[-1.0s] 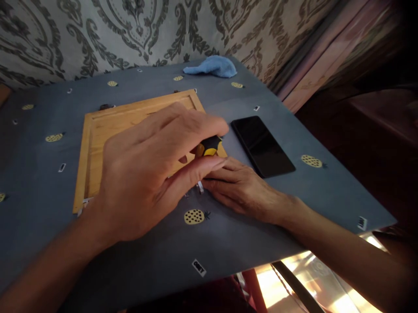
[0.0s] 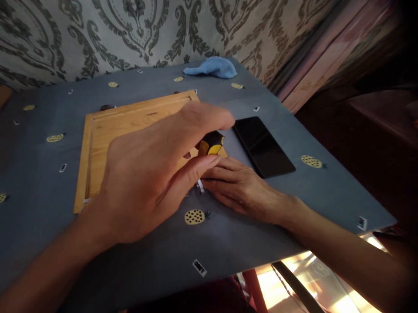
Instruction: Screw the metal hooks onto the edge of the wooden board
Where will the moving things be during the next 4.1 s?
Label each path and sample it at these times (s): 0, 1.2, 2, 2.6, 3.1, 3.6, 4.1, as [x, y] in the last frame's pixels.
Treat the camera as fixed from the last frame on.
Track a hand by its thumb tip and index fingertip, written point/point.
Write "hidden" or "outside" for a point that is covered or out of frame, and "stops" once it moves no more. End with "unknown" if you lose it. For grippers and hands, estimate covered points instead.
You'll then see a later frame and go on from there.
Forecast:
left hand: [211, 151]/[230, 128] [214, 146]/[221, 134] [212, 146]/[229, 127] [213, 147]/[226, 131] [206, 148]/[225, 132] [216, 144]/[228, 132] unknown

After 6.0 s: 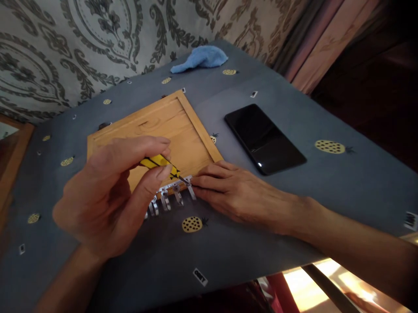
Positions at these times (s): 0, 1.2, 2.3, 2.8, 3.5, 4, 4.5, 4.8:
yellow and black screwdriver: [162, 165] hidden [181, 169] [173, 167] [160, 165] [159, 164] [154, 163] [156, 161]
left hand: [161, 174]/[172, 142] [185, 172]/[210, 160] [187, 171]/[191, 159] unknown

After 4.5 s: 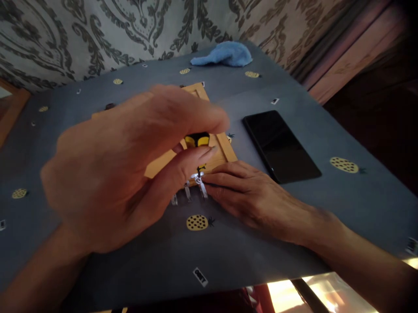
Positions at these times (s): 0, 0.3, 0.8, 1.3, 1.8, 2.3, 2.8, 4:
left hand: [197, 154]/[222, 124] [202, 151]/[229, 128] [205, 154]/[223, 127] [218, 149]/[235, 133] [206, 153]/[227, 130] [208, 144]/[231, 127] unknown

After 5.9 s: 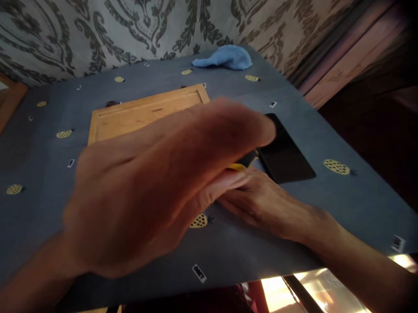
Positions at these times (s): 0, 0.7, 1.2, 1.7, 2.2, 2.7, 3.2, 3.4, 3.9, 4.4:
yellow and black screwdriver: hidden [218, 146] [226, 155] [224, 154] [214, 160] [222, 172] [237, 179] [233, 179] hidden hidden
right hand: [213, 193]/[202, 193] [213, 196]/[199, 189] [213, 196]/[202, 194] [212, 196]/[199, 192] [210, 200]/[199, 196] [210, 200]/[197, 197] [209, 201]/[196, 198] [209, 203]/[198, 200] [212, 204]/[199, 201] [212, 199]/[200, 194]

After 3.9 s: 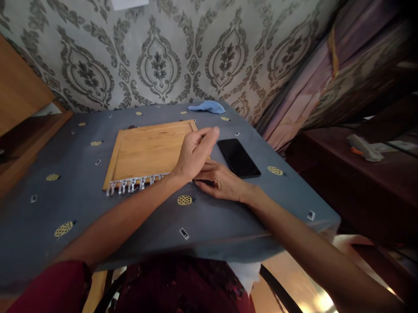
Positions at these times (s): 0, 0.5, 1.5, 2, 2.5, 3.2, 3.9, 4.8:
left hand: [219, 126]/[204, 149] [217, 132]/[197, 154] [205, 127]/[208, 130] [192, 112]/[195, 115] [197, 121]/[200, 125] [203, 124]/[207, 121] [212, 126]/[215, 121] [215, 122]/[217, 125]
right hand: [196, 182]/[188, 184] [196, 180]/[189, 180] [194, 177]/[186, 175] [195, 178]/[186, 175] [196, 179]/[186, 176] [196, 179]/[188, 176] stops

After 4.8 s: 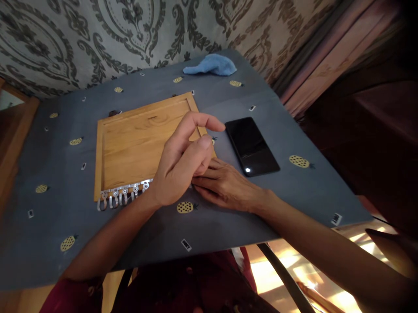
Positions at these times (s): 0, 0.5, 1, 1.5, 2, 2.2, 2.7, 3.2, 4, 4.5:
left hand: [216, 132]/[220, 132] [199, 115]/[203, 123] [206, 124]/[207, 127] [215, 135]/[218, 133] [221, 137]/[225, 146] [216, 131]/[219, 144] [212, 136]/[224, 139] [214, 126]/[221, 136] [210, 126]/[216, 133] [201, 127]/[208, 128]

